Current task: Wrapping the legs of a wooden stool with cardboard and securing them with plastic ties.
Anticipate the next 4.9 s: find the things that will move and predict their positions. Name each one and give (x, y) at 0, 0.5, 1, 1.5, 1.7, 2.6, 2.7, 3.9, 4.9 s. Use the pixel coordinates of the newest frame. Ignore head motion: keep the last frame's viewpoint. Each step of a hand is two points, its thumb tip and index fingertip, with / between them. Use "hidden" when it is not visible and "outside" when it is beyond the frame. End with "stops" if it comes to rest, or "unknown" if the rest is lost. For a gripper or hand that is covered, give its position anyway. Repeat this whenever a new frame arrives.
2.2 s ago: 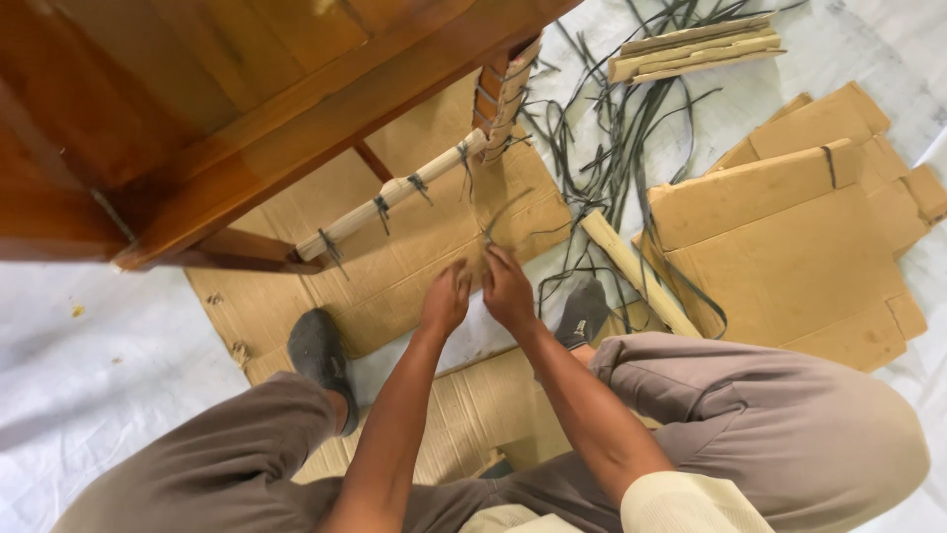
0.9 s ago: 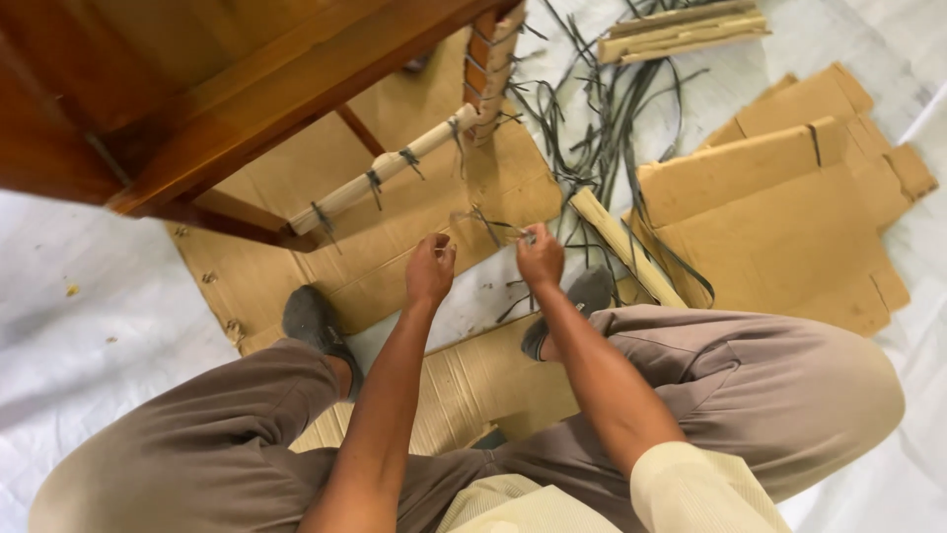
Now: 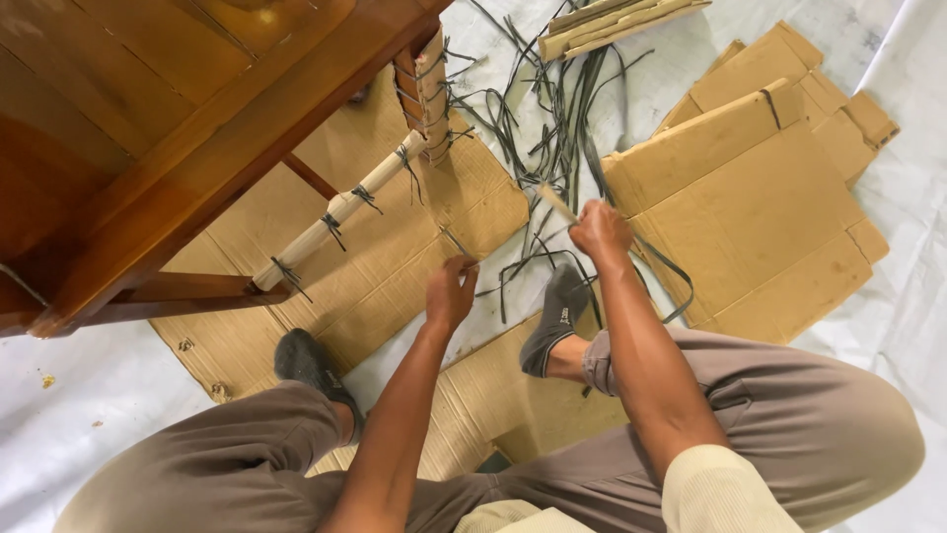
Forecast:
wooden stool: (192, 141) (192, 141) (192, 141) (192, 141) (192, 141) (192, 141) (192, 141) (150, 67) (127, 47)
folded cardboard strip: (580, 219) (555, 140) (414, 141) (243, 239) (183, 275) (116, 305) (126, 299) (60, 250) (122, 171)
black plastic tie: (457, 244) (528, 191) (420, 209) (270, 251) (217, 285) (220, 309) (312, 281) (259, 128) outside
large flat cardboard sheet: (348, 259) (348, 259) (348, 259) (348, 259) (348, 259) (348, 259) (348, 259) (348, 259) (222, 160)
left hand: (475, 271)/(474, 264) (532, 206)/(503, 158) (436, 217)/(404, 186) (251, 264)/(236, 266) (178, 309)/(171, 301) (124, 315)/(104, 270) (166, 289)/(103, 266) (58, 211)/(31, 214) (144, 142)/(91, 138)
right hand: (586, 227)/(582, 225) (521, 171)/(538, 137) (401, 200)/(403, 151) (288, 247)/(278, 212) (234, 295)/(231, 273) (225, 237)/(235, 245) (277, 195)/(282, 205) (138, 20)/outside outside

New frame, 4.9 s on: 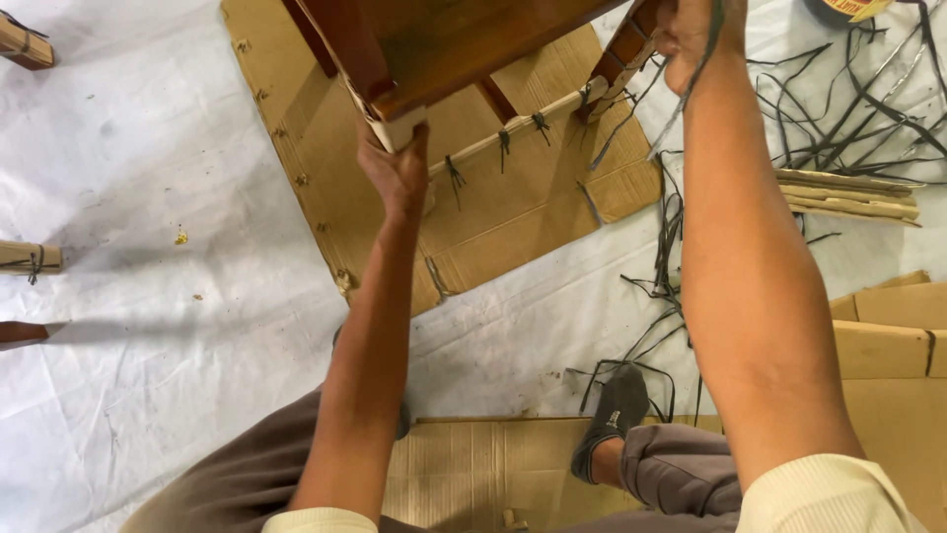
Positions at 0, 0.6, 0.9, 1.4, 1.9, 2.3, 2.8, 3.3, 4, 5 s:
wooden stool: (459, 44) (469, 81) (495, 108) (455, 156) stops
folded cardboard strip: (402, 142) (477, 223) (494, 242) (486, 245) (488, 241) (484, 243) (483, 243) (476, 252) (474, 248) (482, 238)
black plastic tie: (687, 92) (725, 118) (715, 140) (574, 290) (525, 272) (544, 275) (518, 267) (515, 255) (512, 251) (451, 245)
large flat cardboard sheet: (444, 155) (449, 217) (444, 243) stops
left hand: (426, 125)/(394, 104) (518, 208)/(475, 200) (538, 236)/(491, 216) (540, 240)/(490, 220) (531, 257)/(499, 229) (529, 254)/(495, 222) (526, 260)/(497, 226) (505, 278)/(490, 211) (448, 208)/(455, 205) (453, 249)/(456, 247)
right hand: outside outside (761, 19)/(727, 26) (570, 245)/(557, 245) (535, 237)/(520, 239) (571, 236)/(553, 249) (524, 250)/(517, 251) (479, 267)/(495, 246) (479, 254)/(491, 238) (485, 253)/(494, 245)

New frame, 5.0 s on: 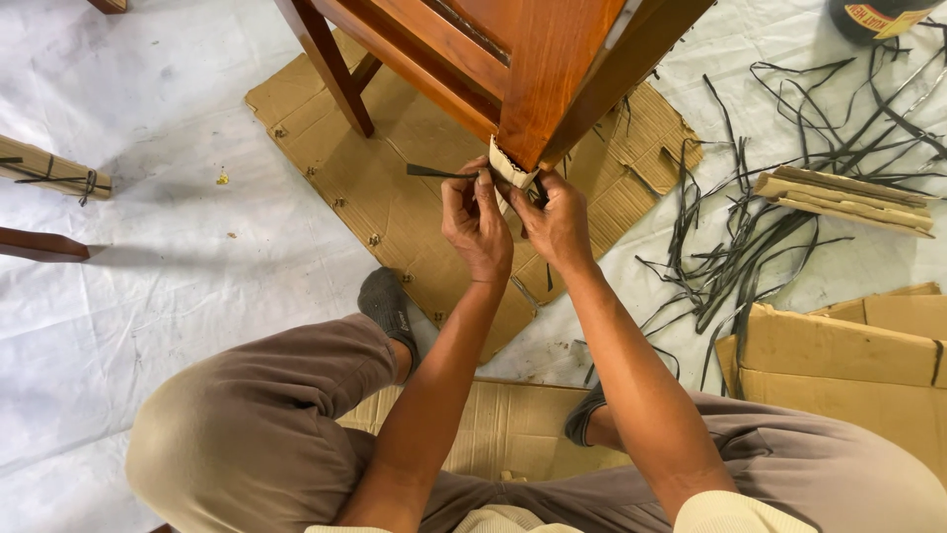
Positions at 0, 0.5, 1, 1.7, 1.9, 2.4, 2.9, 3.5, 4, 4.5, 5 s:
black plastic tie: (481, 176) (490, 181) (512, 197) (504, 198) (497, 197) (503, 194) (502, 198) (512, 191) stops
left hand: (484, 176)/(486, 176) (499, 180)/(499, 175) (515, 204)/(510, 200) (491, 228)/(509, 223) (498, 211)/(501, 202) (465, 200)/(494, 203) (485, 202)/(503, 209) (502, 191)/(506, 195) (503, 209)/(507, 184) (492, 203)/(484, 205) (478, 193)/(477, 205)
right hand: (510, 188)/(517, 184) (532, 198)/(541, 182) (518, 213)/(511, 209) (503, 197)/(505, 203) (502, 202)/(507, 206) (512, 210)/(515, 203) (510, 210)/(503, 207) (516, 199)/(518, 201) (517, 203)/(510, 197) (526, 197)/(525, 190) (528, 190)/(531, 189)

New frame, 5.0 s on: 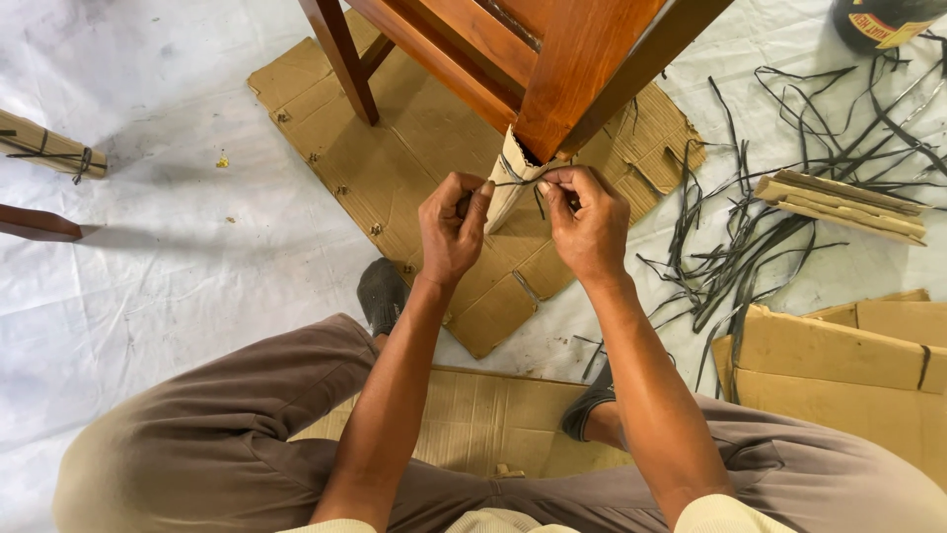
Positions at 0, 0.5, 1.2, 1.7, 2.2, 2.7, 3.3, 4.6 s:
left hand: (492, 183)/(490, 196) (470, 160)/(472, 170) (517, 189)/(525, 198) (534, 209)/(530, 216) (514, 179)/(516, 181) (517, 182)/(517, 191) (519, 190)/(515, 199) (522, 165)/(516, 167)
right hand: (543, 182)/(546, 182) (550, 182)/(553, 183) (555, 177)/(553, 174) (534, 204)/(525, 190) (523, 197)/(512, 190) (521, 204)/(513, 193) (522, 199)/(518, 193) (521, 204)/(522, 211)

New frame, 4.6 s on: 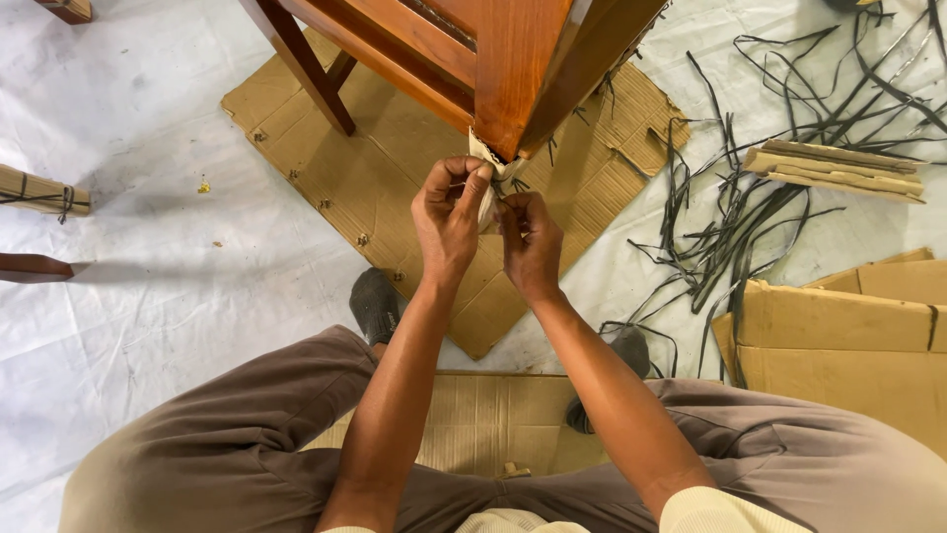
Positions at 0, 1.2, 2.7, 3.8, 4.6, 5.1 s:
black plastic tie: hidden hidden (565, 250) (558, 181) (452, 166) (501, 188)
left hand: (490, 167)/(486, 169) (500, 206)/(510, 225) (558, 280)/(552, 267) (410, 186)/(421, 182) (444, 178)/(444, 171) (447, 196)/(452, 171)
right hand: (498, 205)/(500, 211) (523, 233)/(522, 228) (579, 261)/(574, 270) (564, 191)/(571, 198) (514, 155)/(520, 162) (519, 192)/(519, 199)

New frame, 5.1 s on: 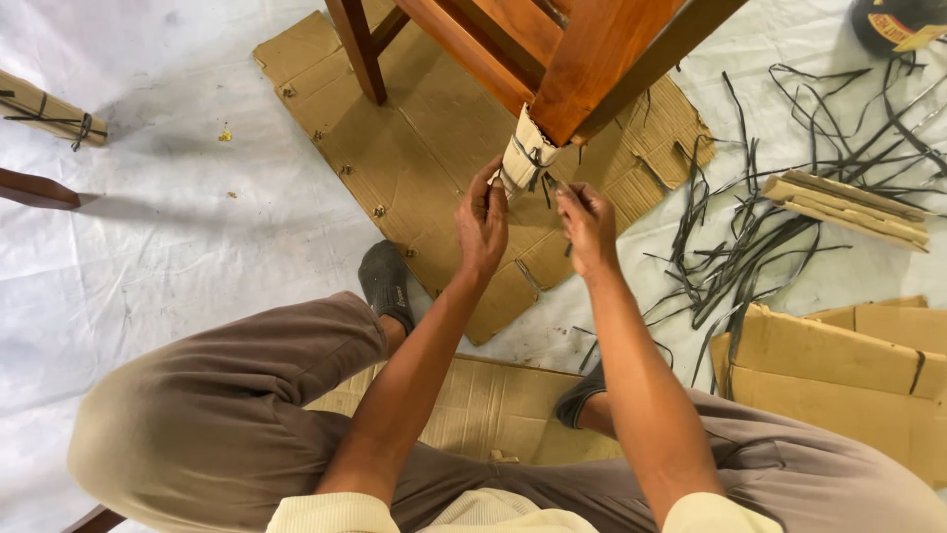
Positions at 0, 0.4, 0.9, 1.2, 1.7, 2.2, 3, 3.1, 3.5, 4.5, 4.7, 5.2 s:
black plastic tie: (547, 182) (525, 187) (524, 197) (529, 204) (525, 193) (525, 194) (527, 189) (526, 187) (527, 182) (520, 190) (525, 187) (524, 177)
left hand: (495, 182)/(503, 158) (512, 189)/(511, 194) (523, 193)/(522, 197) (530, 205)/(526, 203) (536, 223)/(534, 212) (515, 219)/(517, 213) (519, 187)/(519, 190) (523, 192)/(521, 191) (524, 196)/(522, 190) (513, 199)/(510, 191) (512, 190)/(507, 189) (500, 185)/(497, 184)
right hand: (562, 189)/(560, 196) (548, 204)/(544, 204) (519, 217)/(519, 214) (542, 210)/(539, 215) (527, 200)/(532, 197) (536, 206)/(527, 192) (532, 198)/(530, 196) (536, 194)/(537, 192) (534, 192)/(537, 193) (532, 201)/(526, 194) (545, 195)/(548, 189) (553, 187)/(559, 187)

